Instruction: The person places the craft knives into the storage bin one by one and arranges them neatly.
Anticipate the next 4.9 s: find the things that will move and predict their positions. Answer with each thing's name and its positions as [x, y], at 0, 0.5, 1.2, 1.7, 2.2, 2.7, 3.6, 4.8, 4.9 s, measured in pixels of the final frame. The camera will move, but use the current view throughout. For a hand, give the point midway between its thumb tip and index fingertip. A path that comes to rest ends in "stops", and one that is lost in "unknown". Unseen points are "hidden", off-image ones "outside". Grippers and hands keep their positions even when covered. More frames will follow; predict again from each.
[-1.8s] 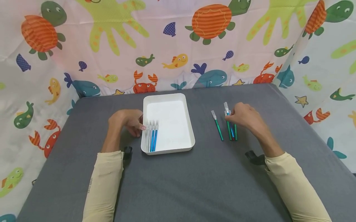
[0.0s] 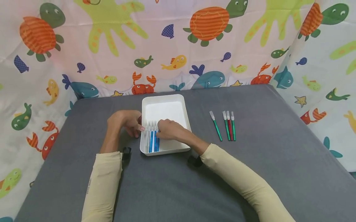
green craft knife: [216, 126] [216, 126] [216, 126] [216, 126] [216, 126] [216, 126] [216, 126] [207, 119] [206, 119]
right hand: [161, 134] [161, 136] [174, 131] [188, 122] [205, 117] [215, 120] [219, 126] [214, 121] [212, 122]

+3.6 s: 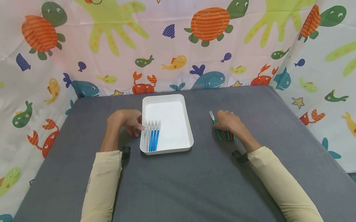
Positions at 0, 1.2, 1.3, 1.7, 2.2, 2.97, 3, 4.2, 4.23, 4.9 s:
green craft knife: [216, 126] [208, 118] [206, 119] [199, 120] [184, 124] [169, 135] [169, 135] [161, 135] stops
right hand: [219, 126] [214, 121] [213, 122] [205, 123] [188, 127] [172, 135] [171, 135] [169, 138] [170, 138] [192, 126]

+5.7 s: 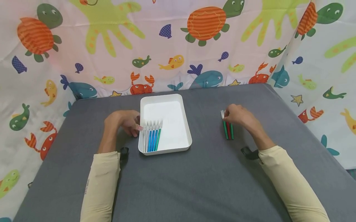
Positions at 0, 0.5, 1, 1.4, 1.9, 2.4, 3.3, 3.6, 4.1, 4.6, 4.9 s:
green craft knife: [225, 125] [223, 125] [222, 125] [221, 124] [202, 122] [178, 126] [165, 133] [162, 135] stops
right hand: [225, 119] [224, 124] [225, 123] [223, 123] [207, 120] [182, 126] [170, 132] [166, 135] [166, 134] [187, 125] [203, 120]

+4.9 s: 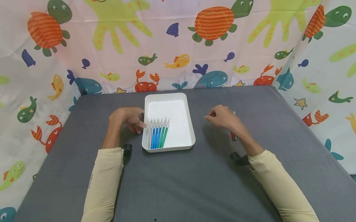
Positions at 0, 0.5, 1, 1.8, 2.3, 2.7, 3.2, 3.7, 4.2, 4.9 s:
green craft knife: [236, 137] [236, 137] [236, 125] [237, 123] [234, 119] [229, 116] [215, 119] [197, 123] [184, 128] [173, 132]
right hand: [207, 119] [235, 122] [238, 126] [238, 125] [235, 122] [230, 121] [220, 121] [201, 125] [185, 129] [174, 132]

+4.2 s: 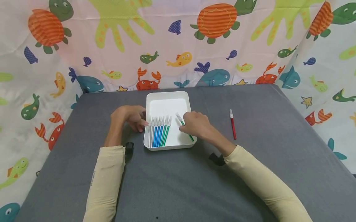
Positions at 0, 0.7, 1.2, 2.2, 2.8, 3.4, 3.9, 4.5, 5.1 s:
green craft knife: [185, 127] [175, 130] [169, 131] [177, 133] stops
red craft knife: [233, 125] [233, 125] [233, 125] [233, 125] [233, 125] [234, 126] [235, 125] [223, 125] [193, 130]
right hand: [187, 127] [176, 131] [171, 132] [198, 121] [228, 121] [235, 123] [235, 123] [223, 122] [196, 124]

